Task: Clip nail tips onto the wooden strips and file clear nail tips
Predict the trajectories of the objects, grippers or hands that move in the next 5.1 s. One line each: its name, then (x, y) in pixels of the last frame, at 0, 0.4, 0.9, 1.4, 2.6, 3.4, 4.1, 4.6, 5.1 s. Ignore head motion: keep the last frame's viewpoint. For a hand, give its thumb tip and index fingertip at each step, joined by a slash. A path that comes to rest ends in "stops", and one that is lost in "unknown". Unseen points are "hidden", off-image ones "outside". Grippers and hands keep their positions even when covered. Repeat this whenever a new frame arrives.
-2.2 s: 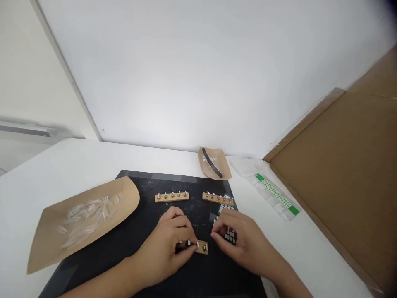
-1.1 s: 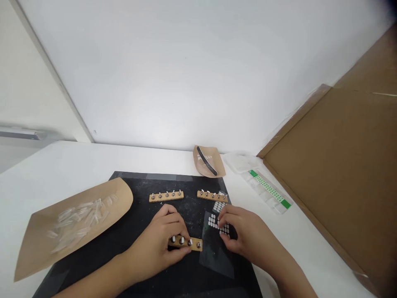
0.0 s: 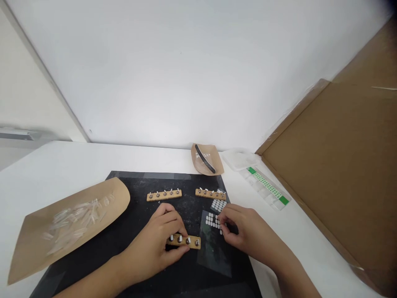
clear sheet of white adhesive dots: (215, 224) (213, 226) (206, 221) stops
left hand: (185, 244)/(186, 240) (191, 245)/(195, 232) (195, 241)/(200, 243) (193, 240)/(200, 243) (196, 242)/(199, 229) (194, 240)/(196, 239) (194, 239)/(196, 241) (193, 239)/(195, 242) (192, 237)/(193, 238)
right hand: (228, 224)/(224, 229) (216, 223)/(214, 224) (202, 236)/(200, 238) (200, 243)/(197, 239) (207, 239)/(207, 246) (204, 240)/(205, 245) (202, 242)/(202, 245) (204, 250)/(204, 250) (201, 241)/(203, 241)

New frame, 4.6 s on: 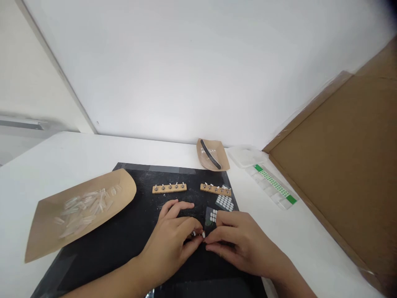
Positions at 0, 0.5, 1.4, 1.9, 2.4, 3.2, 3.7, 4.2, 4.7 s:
wooden strip with metal nail stands: (191, 236) (190, 235) (190, 234) (186, 234) (186, 233) (184, 232) (183, 235) (182, 235) (185, 231)
clear sheet of white adhesive dots: (214, 218) (214, 218) (214, 218) (214, 218) (218, 218) (223, 219) (236, 233) (281, 191) (262, 204)
left hand: (198, 232)/(201, 235) (198, 231)/(198, 231) (191, 230)/(197, 233) (194, 236)/(193, 233) (188, 239)/(188, 232) (186, 237)/(185, 230) (180, 247)/(179, 221) (175, 246)/(176, 228) (174, 229)/(172, 233)
right hand: (210, 244)/(210, 244) (207, 235)/(208, 235) (206, 234)/(210, 239) (204, 232)/(204, 231) (211, 254)/(206, 227) (217, 277)/(216, 233) (251, 252)/(246, 252) (277, 197)/(276, 190) (214, 218)/(205, 216)

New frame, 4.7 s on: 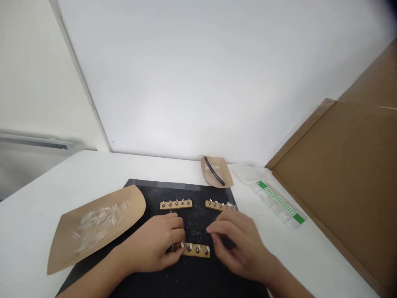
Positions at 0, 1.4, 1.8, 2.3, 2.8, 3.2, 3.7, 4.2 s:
small metal nail stand: (182, 246) (193, 243) (198, 243) (199, 246) (201, 260) (198, 259) (198, 246) (195, 247)
left hand: (180, 247)/(178, 251) (195, 244)/(188, 244) (190, 243)/(197, 242) (190, 246)/(195, 251) (194, 258)/(195, 264) (193, 257)/(198, 263) (190, 245)/(203, 244) (189, 244)/(198, 244)
right hand: (218, 234)/(210, 232) (195, 250)/(196, 247) (202, 244)/(201, 243) (201, 247)/(202, 247) (198, 266)/(200, 262) (203, 266)/(202, 274) (202, 249)/(202, 262) (197, 248)/(199, 259)

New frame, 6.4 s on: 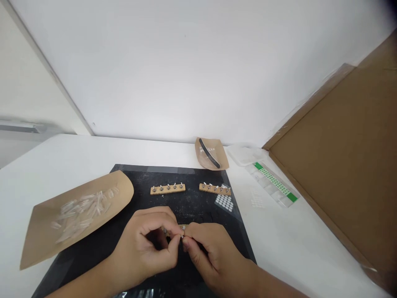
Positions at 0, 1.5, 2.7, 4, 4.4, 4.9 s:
small metal nail stand: (183, 236) (184, 248) (191, 224) (199, 217) (195, 216) (197, 214)
left hand: (178, 236)/(184, 240) (185, 241)/(183, 246) (139, 183)/(137, 187) (215, 147)/(213, 140) (179, 191)/(176, 186) (172, 246)/(181, 222)
right hand: (185, 242)/(191, 257) (183, 248)/(181, 257) (191, 223)/(183, 221) (200, 217)/(197, 214) (194, 218)/(196, 218) (192, 215)/(193, 215)

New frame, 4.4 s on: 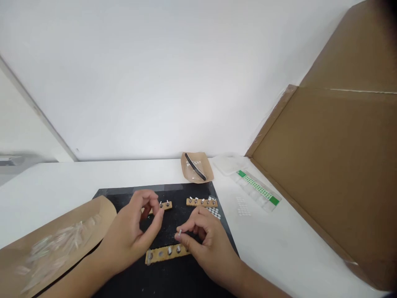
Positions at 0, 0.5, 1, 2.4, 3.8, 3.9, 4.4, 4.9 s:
small metal nail stand: (179, 233) (181, 231) (166, 247) (161, 252) (161, 252) (161, 252) (161, 252) hidden
small metal nail stand: (170, 251) (170, 251) (170, 251) (170, 251) (173, 246) (172, 244) (172, 253) (164, 269)
left hand: (161, 209)/(158, 204) (157, 271)/(166, 242) (153, 263)/(159, 249) (151, 261)/(149, 258) (149, 262)/(153, 255) (150, 261)/(153, 255) (150, 254)/(159, 240) (156, 269)/(167, 268)
right hand: (179, 235)/(180, 235) (176, 232)/(178, 232) (164, 249)/(164, 245) (169, 250)/(163, 252) (170, 248)/(173, 249) (171, 243)/(172, 244) (163, 258)/(166, 263) (155, 284)/(165, 282)

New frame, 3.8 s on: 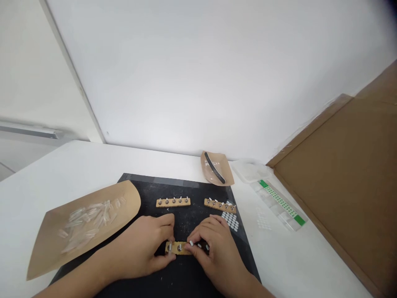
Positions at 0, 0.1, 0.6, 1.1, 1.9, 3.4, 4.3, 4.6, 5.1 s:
small metal nail stand: (191, 244) (191, 243) (197, 253) (190, 269) (189, 277) (191, 257) (186, 254) (182, 261) (183, 259)
left hand: (168, 254)/(171, 248) (169, 254)/(172, 248) (176, 250)/(186, 238) (182, 266)/(197, 269) (179, 278)/(183, 278) (181, 254)/(192, 252) (179, 254)/(187, 256) (179, 255)/(175, 269) (182, 259)/(178, 267)
right hand: (188, 245)/(192, 248) (190, 241)/(192, 242) (189, 257)/(190, 262) (182, 281)/(188, 280) outside/(185, 287) (196, 267)/(193, 265) (191, 255)/(191, 265) (185, 261)/(188, 272) (187, 261)/(187, 271)

